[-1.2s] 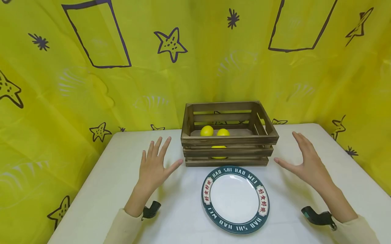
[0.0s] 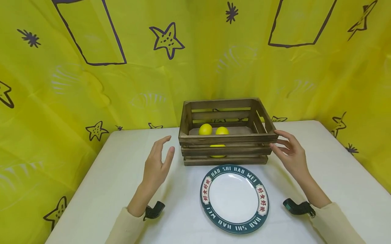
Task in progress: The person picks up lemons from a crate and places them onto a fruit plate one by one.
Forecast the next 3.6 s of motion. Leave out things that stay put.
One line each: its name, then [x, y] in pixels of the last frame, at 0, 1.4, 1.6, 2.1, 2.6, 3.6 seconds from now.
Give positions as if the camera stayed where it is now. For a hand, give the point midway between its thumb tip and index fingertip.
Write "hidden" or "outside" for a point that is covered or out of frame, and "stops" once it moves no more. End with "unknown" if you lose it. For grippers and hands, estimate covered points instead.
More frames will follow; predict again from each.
left hand: [174, 142] [198, 126] [201, 126] [207, 126] [211, 127] [220, 130]

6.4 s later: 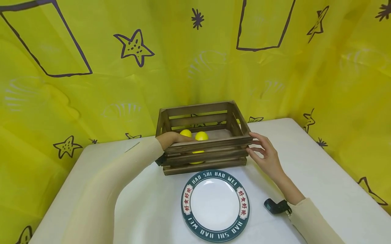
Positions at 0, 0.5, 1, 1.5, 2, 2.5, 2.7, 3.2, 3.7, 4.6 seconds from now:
yellow lemon: [197, 157] [196, 156] [196, 155] [201, 149] [204, 141] [205, 133] [205, 131] [202, 127] [198, 124] [200, 127]
left hand: [196, 143] [195, 142] [196, 141] [207, 141] [207, 139] [209, 132] [208, 131] [206, 128] [202, 126] [204, 130]

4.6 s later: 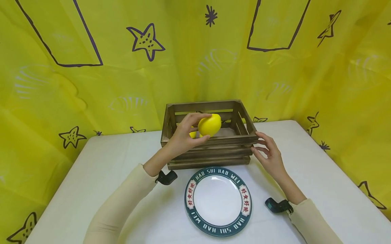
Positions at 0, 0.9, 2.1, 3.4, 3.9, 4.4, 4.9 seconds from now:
yellow lemon: [210, 125] [219, 155] [225, 196] [225, 214] stops
left hand: [212, 127] [221, 160] [229, 199] [232, 216] [232, 214] [229, 197] [218, 175]

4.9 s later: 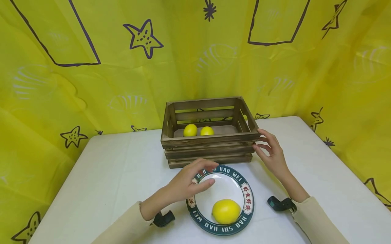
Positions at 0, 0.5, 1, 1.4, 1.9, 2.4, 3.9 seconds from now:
left hand: [219, 174] [212, 150] [205, 129] [203, 116] [201, 106] [205, 98] [219, 113]

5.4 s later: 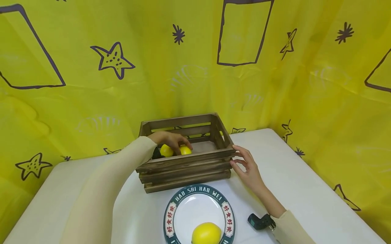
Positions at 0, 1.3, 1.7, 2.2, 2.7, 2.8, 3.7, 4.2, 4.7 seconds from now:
yellow lemon: [185, 150] [184, 151] [187, 150] [189, 146] [190, 140] [190, 139] [192, 121] [192, 114] [190, 109]
left hand: [189, 153] [188, 153] [192, 151] [195, 145] [196, 139] [196, 138] [196, 120] [196, 112] [195, 107]

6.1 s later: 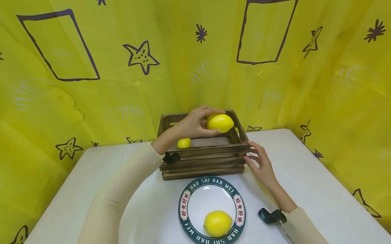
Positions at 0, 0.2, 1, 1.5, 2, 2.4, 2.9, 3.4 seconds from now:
yellow lemon: [220, 123] [223, 131] [229, 165] [232, 190] [230, 199] [230, 202] [229, 204] [228, 205]
left hand: [225, 123] [228, 132] [233, 168] [236, 193] [236, 201] [236, 203] [234, 204] [232, 203]

